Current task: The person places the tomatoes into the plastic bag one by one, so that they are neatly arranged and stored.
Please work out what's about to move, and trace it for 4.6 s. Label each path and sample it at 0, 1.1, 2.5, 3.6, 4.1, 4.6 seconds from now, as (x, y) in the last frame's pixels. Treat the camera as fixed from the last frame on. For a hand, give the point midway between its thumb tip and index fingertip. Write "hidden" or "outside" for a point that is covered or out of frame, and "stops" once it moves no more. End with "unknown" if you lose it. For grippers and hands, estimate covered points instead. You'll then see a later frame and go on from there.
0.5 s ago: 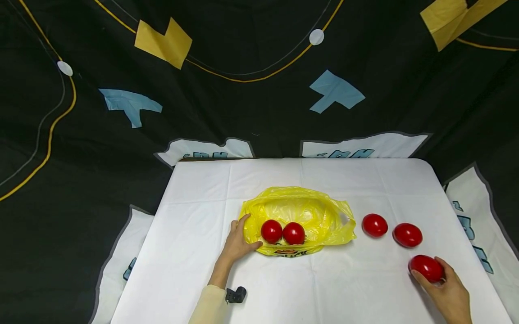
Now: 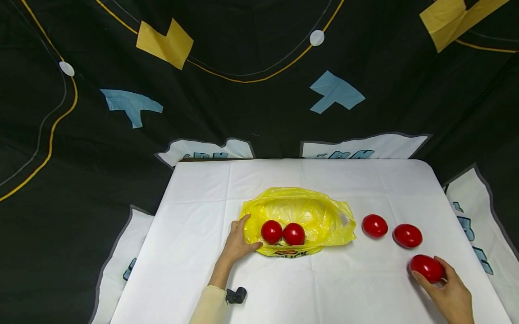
red tomato: (427, 268) (414, 260) (354, 240) (320, 231) stops
right hand: (418, 261) (405, 252) (344, 237) (310, 228) stops

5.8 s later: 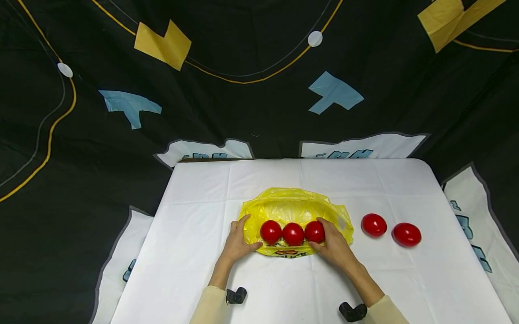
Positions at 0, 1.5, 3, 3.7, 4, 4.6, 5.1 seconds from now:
right hand: (307, 230) (336, 230) (392, 232) (402, 230) stops

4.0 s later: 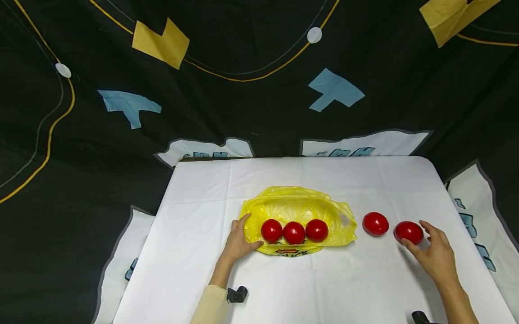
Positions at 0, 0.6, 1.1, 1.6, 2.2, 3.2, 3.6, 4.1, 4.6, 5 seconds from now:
red tomato: (409, 233) (409, 233) (409, 232) (409, 231) (409, 232) (399, 218) (387, 217) (369, 214) (349, 216) (338, 216)
right hand: (405, 230) (403, 233) (403, 231) (403, 231) (403, 231) (393, 216) (379, 215) (362, 214) (342, 215) (331, 216)

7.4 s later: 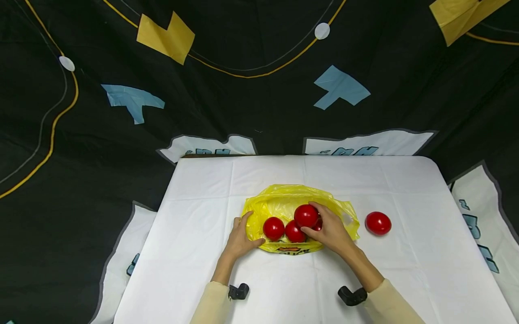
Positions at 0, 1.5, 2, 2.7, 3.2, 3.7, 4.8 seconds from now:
red tomato: (307, 216) (287, 213) stops
right hand: (298, 215) (279, 210) (278, 207) (279, 208) (278, 208) (278, 208) (293, 205)

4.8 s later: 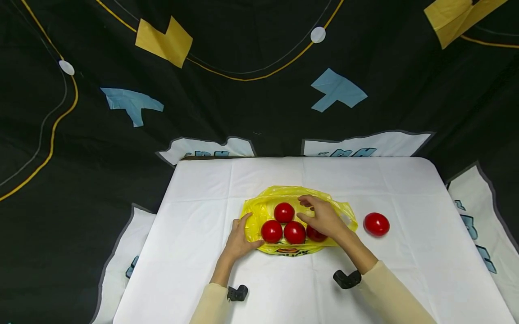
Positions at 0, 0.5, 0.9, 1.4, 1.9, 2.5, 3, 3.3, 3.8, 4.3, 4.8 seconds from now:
red tomato: (376, 224) (376, 224) (376, 224) (376, 224) (376, 224) (376, 224) (376, 224) (376, 225) (376, 225) (375, 222) (367, 214)
right hand: (291, 206) (306, 207) (324, 207) (358, 202) (370, 212) (367, 217) (366, 220) (367, 222) (368, 223) (367, 220) (358, 213)

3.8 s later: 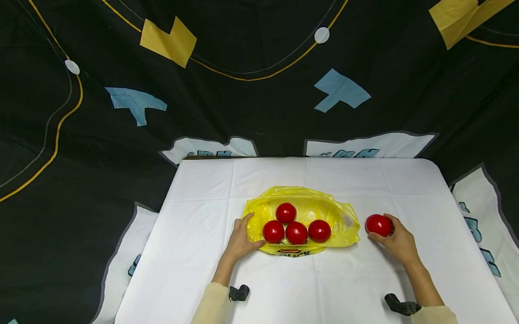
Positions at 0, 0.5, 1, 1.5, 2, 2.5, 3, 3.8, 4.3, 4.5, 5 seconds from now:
red tomato: (379, 226) (378, 223) (369, 215) (356, 212) (334, 214) (322, 216) (316, 213) (313, 209) (309, 210) stops
right hand: (370, 225) (369, 221) (360, 214) (347, 210) (324, 213) (312, 214) (307, 211) (305, 207) (302, 208) stops

